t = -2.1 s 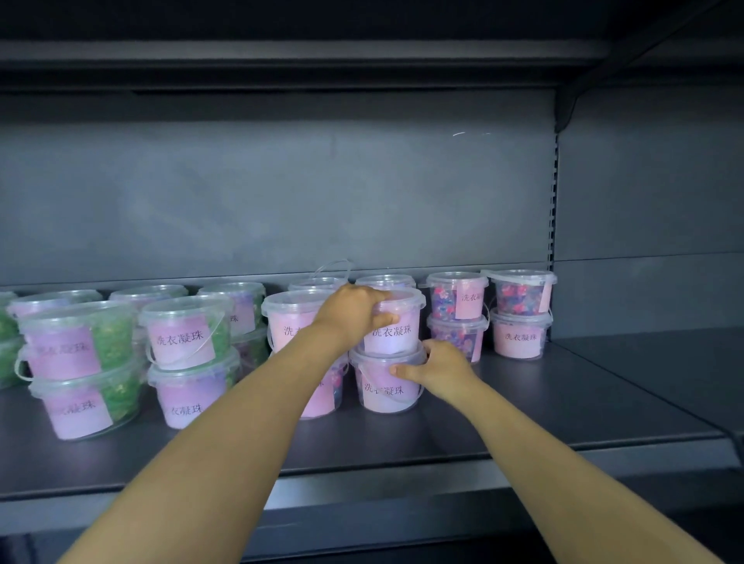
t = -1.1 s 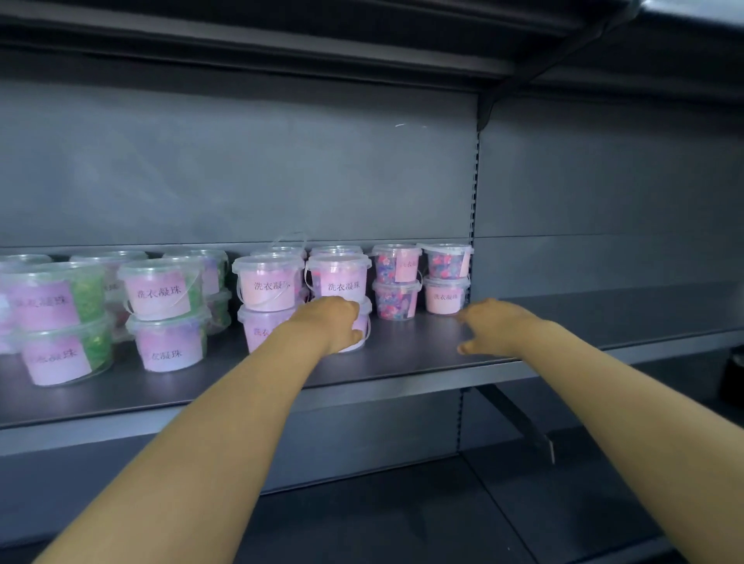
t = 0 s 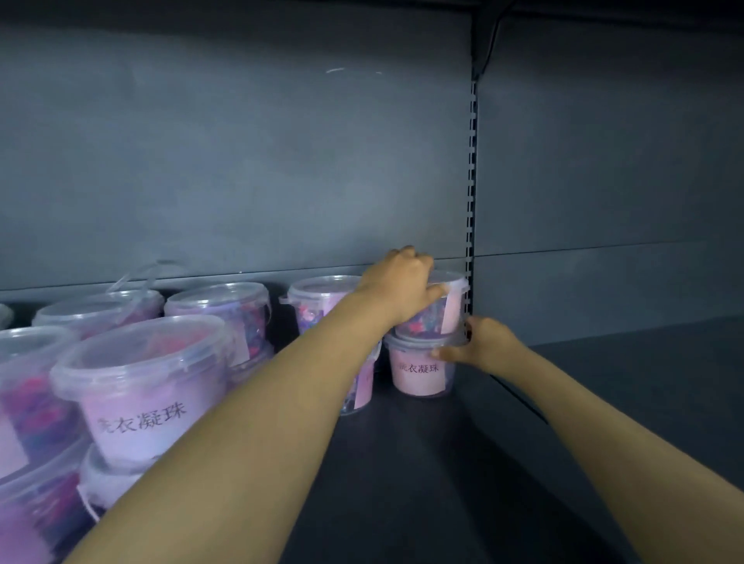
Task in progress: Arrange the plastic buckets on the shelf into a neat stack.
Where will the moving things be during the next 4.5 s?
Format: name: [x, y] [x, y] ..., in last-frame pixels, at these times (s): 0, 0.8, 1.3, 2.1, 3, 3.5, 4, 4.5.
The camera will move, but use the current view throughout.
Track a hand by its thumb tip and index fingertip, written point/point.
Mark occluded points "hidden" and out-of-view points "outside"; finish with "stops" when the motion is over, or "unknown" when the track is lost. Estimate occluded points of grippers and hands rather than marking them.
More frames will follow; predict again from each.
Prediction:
pink-labeled detergent pod bucket: [421, 364] [430, 369] [431, 370] [429, 371] [434, 369] stops
pink-labeled detergent pod bucket: [358, 384] [358, 384] [358, 384] [358, 384] [358, 384] [358, 384] [358, 384] [334, 381]
left hand: [445, 284]/[422, 265] [426, 310]/[444, 281] [440, 307]/[443, 283] [438, 307]/[438, 277] [443, 305]/[444, 274] [377, 285]/[368, 265] [281, 270]/[285, 254] [325, 311]/[333, 286]
right hand: [430, 355]/[439, 336] [442, 362]/[439, 337] [426, 356]/[439, 336] [429, 357]/[442, 336] [424, 366]/[457, 339] [457, 369]/[477, 363] [372, 339]/[390, 331] [333, 361]/[346, 338]

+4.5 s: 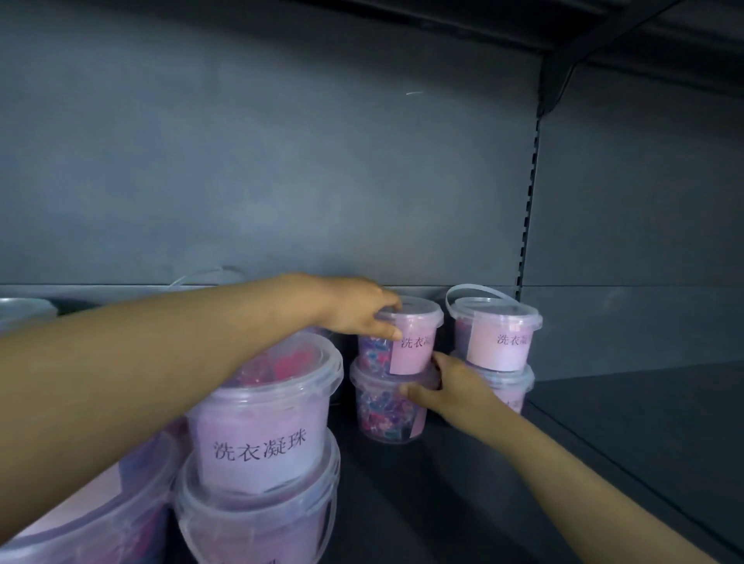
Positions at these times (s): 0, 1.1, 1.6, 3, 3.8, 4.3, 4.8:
left hand: [401, 333]/[400, 307] [377, 329]/[382, 315] [380, 330]/[385, 312] [385, 325]/[387, 304] [49, 399]/[78, 353] outside [254, 526]/[210, 475]
right hand: [399, 386]/[409, 362] [392, 396]/[397, 354] [368, 397]/[399, 365] [403, 393]/[426, 376] [411, 450]/[440, 403] [303, 527]/[349, 431] [230, 476]/[290, 398]

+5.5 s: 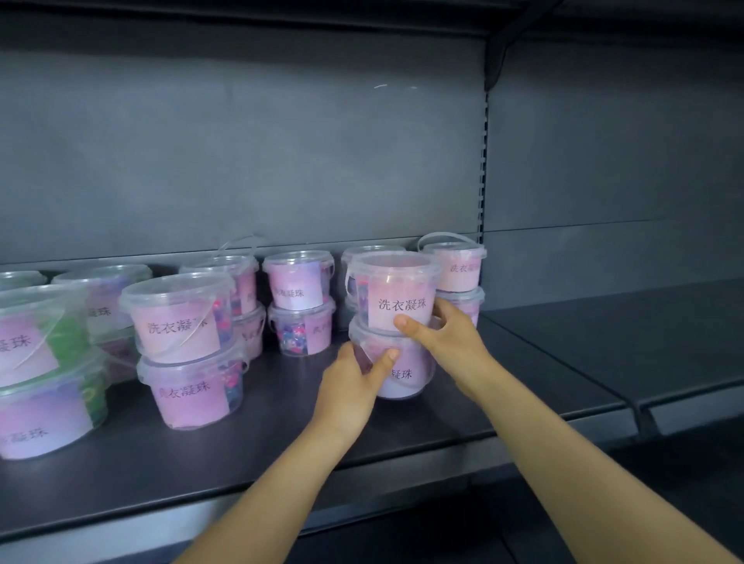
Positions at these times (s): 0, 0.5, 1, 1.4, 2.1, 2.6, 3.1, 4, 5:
pink-labeled detergent pod bucket: [396, 292] [496, 293] [494, 288] [500, 287] stops
pink-labeled detergent pod bucket: [395, 363] [495, 358] [495, 352] stops
pink-labeled detergent pod bucket: [180, 317] [180, 317] [180, 317] [180, 317] [180, 317] [181, 316] [191, 314] [401, 300] [410, 299]
pink-labeled detergent pod bucket: [194, 387] [194, 387] [194, 387] [194, 387] [194, 387] [189, 389] [198, 388] [406, 369] [399, 357]
left hand: [392, 346]/[369, 351] [505, 343]/[455, 321] [505, 341]/[458, 328] [448, 387]/[424, 383] [157, 403]/[136, 395] [186, 383]/[173, 346] [194, 375]/[168, 344] [413, 359]/[375, 328] [204, 415]/[189, 395]
right hand: [393, 319]/[406, 298] [499, 316]/[505, 298] [504, 313]/[511, 297] [506, 353]/[529, 331] [261, 362]/[293, 341] [186, 336]/[224, 305] [180, 337]/[216, 309] [408, 322]/[414, 298] [348, 407]/[369, 368]

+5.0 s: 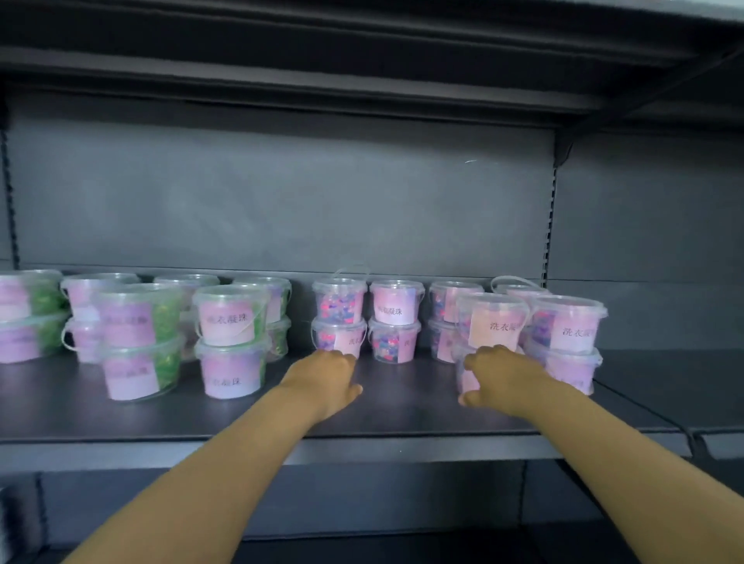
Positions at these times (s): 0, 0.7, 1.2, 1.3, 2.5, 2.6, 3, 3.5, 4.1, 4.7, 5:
left hand: [360, 380]/[344, 368] [383, 301]/[377, 282] [387, 296]/[383, 286] [388, 296]/[384, 288] [391, 294]/[392, 287] [392, 294]/[392, 284] [391, 295]/[390, 283] [358, 314]/[354, 304] [309, 342]/[298, 332] [342, 327]/[314, 320] [356, 326]/[313, 318]
right hand: [456, 390]/[467, 367] [395, 334]/[411, 326] [388, 336]/[401, 317] [386, 337]/[399, 320] [384, 334]/[403, 329] [383, 333]/[406, 330] [388, 335]/[409, 329] [399, 352]/[411, 333] [380, 348]/[391, 330] [350, 297]/[353, 279] [345, 301]/[340, 279]

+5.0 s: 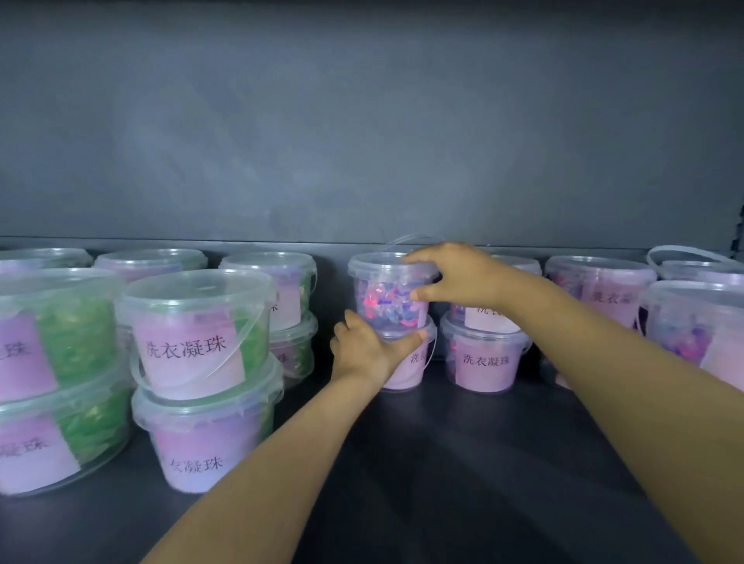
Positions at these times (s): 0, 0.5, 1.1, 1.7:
left hand: [426, 333]/[354, 315] [416, 335]/[376, 315] [406, 344]/[371, 314] [411, 346]/[389, 324]
right hand: [409, 292]/[398, 254] [389, 290]/[398, 259] [387, 287]/[395, 264] [404, 288]/[403, 262]

